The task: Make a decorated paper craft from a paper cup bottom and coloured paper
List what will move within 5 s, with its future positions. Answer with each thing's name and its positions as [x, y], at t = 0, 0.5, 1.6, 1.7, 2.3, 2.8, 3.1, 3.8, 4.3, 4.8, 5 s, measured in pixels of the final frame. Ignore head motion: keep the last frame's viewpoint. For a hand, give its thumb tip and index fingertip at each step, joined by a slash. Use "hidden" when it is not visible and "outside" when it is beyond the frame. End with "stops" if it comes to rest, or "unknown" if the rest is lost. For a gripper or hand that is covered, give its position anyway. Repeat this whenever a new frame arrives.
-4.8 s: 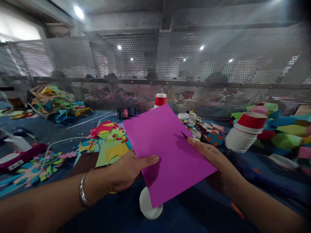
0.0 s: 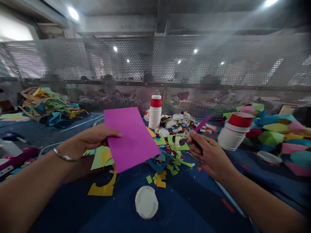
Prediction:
large purple paper sheet: [129, 137] [108, 149] stops
small scissors: [190, 141] [190, 143] [182, 143] [182, 144] [191, 131] [176, 143] [175, 145] [171, 150] [172, 147] [170, 148] [170, 149]
purple paper strip: [201, 126] [197, 147] [215, 150] [216, 151] [183, 138] [160, 138] [151, 133] [145, 135] [147, 129] [140, 133] [139, 133]
left hand: [126, 135]/[128, 130] [98, 129]/[80, 136] [148, 165]/[145, 164] [152, 169]/[148, 168] [163, 150]/[164, 145] [157, 134]/[156, 140] [145, 124]/[143, 128] [148, 135]/[153, 139] [165, 147]/[161, 144] [158, 141]/[156, 144] [158, 141]/[158, 144]
right hand: [189, 132]/[189, 143] [182, 143]/[191, 148] [181, 148]/[180, 142] [181, 148]/[180, 142] [183, 132]/[185, 132] [169, 148]/[169, 145] [168, 148]/[171, 147] [163, 157]/[166, 151] [169, 147]/[171, 151] [169, 144]/[172, 154] [169, 145]/[174, 157]

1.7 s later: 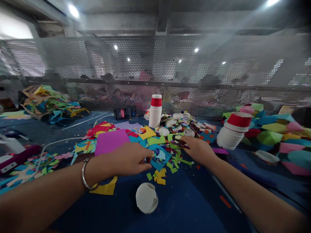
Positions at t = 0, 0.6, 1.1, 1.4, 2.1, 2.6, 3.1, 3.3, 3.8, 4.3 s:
small scissors: [181, 142] [191, 129] [175, 141] [175, 143] [171, 148] [172, 145] [170, 146] [169, 147] [167, 151] [167, 152]
purple paper strip: [215, 150] [183, 136] [160, 137] [152, 132] [146, 133] [147, 128] [141, 131] [140, 131] [142, 133] [144, 133]
left hand: [152, 167]/[148, 166] [163, 148]/[164, 143] [158, 133]/[157, 138] [145, 123]/[144, 127] [148, 133]/[153, 137] [165, 145]/[161, 142] [159, 139]/[157, 142] [158, 140]/[158, 142] [161, 142]/[163, 145] [161, 143]/[162, 146]
right hand: [180, 146]/[179, 141] [183, 131]/[184, 131] [169, 146]/[169, 143] [168, 146]/[170, 145] [163, 154]/[166, 150] [169, 145]/[171, 149] [169, 143]/[172, 152] [169, 143]/[174, 155] [168, 147]/[170, 156] [168, 147]/[171, 158]

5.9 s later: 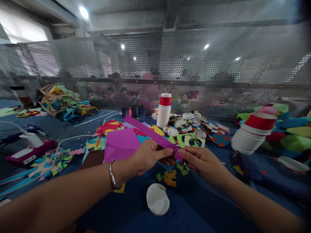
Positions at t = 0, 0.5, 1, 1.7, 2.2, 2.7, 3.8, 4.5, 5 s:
purple paper strip: [155, 137] [155, 137] [164, 145] [166, 146] [168, 148] [169, 147] [161, 140] stops
left hand: [177, 150]/[177, 157] [170, 144]/[171, 152] [181, 153]/[180, 160] [174, 147]/[174, 153] [179, 152]/[178, 157] [177, 151]/[176, 148] [166, 142]/[165, 146] [179, 153]/[177, 152] [181, 154]/[177, 152]

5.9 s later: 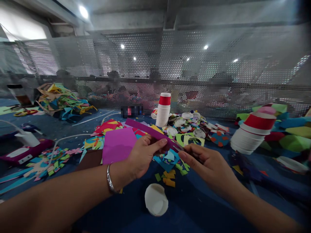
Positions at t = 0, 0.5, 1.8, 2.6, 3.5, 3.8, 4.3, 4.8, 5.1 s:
small scissors: [181, 148] [181, 149] [179, 151] [179, 153] [181, 153] [186, 147] [186, 151] [186, 152] [193, 143]
purple paper strip: [153, 133] [151, 133] [158, 139] [159, 139] [160, 139] [167, 145] [175, 162] [172, 168] [160, 152]
left hand: [170, 140]/[169, 142] [170, 139]/[169, 142] [179, 152]/[177, 152] [174, 146]/[174, 150] [173, 144]/[171, 149] [171, 144]/[166, 146] [180, 152]/[175, 156] [183, 153]/[174, 155] [169, 145]/[163, 148]
right hand: [178, 153]/[187, 162] [178, 152]/[188, 164] [179, 154]/[186, 167] [178, 152]/[187, 166] [180, 151]/[189, 166] [182, 149]/[188, 159] [177, 154]/[175, 156] [177, 158]/[175, 161] [186, 147]/[194, 156]

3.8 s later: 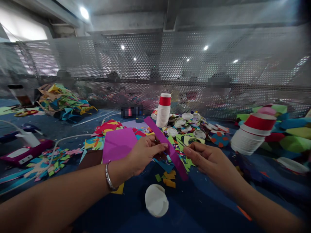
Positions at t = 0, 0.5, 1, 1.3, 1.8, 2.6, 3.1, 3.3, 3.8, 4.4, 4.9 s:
small scissors: [186, 148] [186, 152] [186, 153] [194, 144] [203, 143] [176, 156] [174, 157] [172, 158] [173, 159] [178, 154] [181, 151]
purple paper strip: [168, 146] [176, 163] [172, 169] [161, 152] [163, 148] [167, 146] [172, 152] [172, 152] [173, 151] [152, 153] [176, 162]
left hand: [172, 144]/[166, 147] [181, 153]/[175, 157] [183, 154]/[174, 156] [169, 145]/[164, 148] [167, 141]/[163, 143] [169, 141]/[166, 142] [173, 145]/[171, 146] [174, 145]/[171, 147] [175, 146]/[174, 148] [158, 136]/[155, 140] [171, 156]/[167, 144]
right hand: [182, 149]/[189, 160] [178, 155]/[175, 157] [178, 158]/[175, 162] [186, 148]/[195, 157] [194, 144]/[196, 141] [174, 156]/[180, 167] [174, 159]/[182, 172] [173, 159]/[182, 171] [173, 160]/[188, 172] [177, 153]/[183, 164] [174, 155]/[176, 160]

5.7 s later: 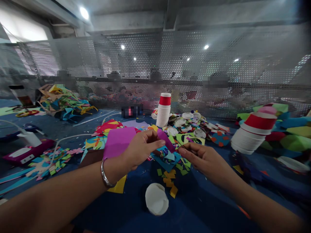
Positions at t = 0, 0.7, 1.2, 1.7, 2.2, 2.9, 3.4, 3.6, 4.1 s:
purple paper strip: [166, 140] [175, 157] [179, 161] [175, 159] [170, 158] [168, 156] [173, 154] [172, 151] [170, 148]
left hand: [167, 142]/[164, 143] [176, 152]/[172, 152] [181, 157]/[175, 156] [178, 155]/[173, 154] [177, 157]/[171, 151] [178, 155]/[168, 151] [177, 156]/[170, 154] [176, 153]/[168, 152] [171, 149]/[168, 151]
right hand: [178, 149]/[182, 158] [181, 148]/[187, 161] [181, 150]/[190, 164] [180, 150]/[187, 164] [181, 148]/[189, 165] [183, 148]/[187, 164] [182, 150]/[187, 166] [182, 150]/[189, 166] [183, 149]/[187, 163]

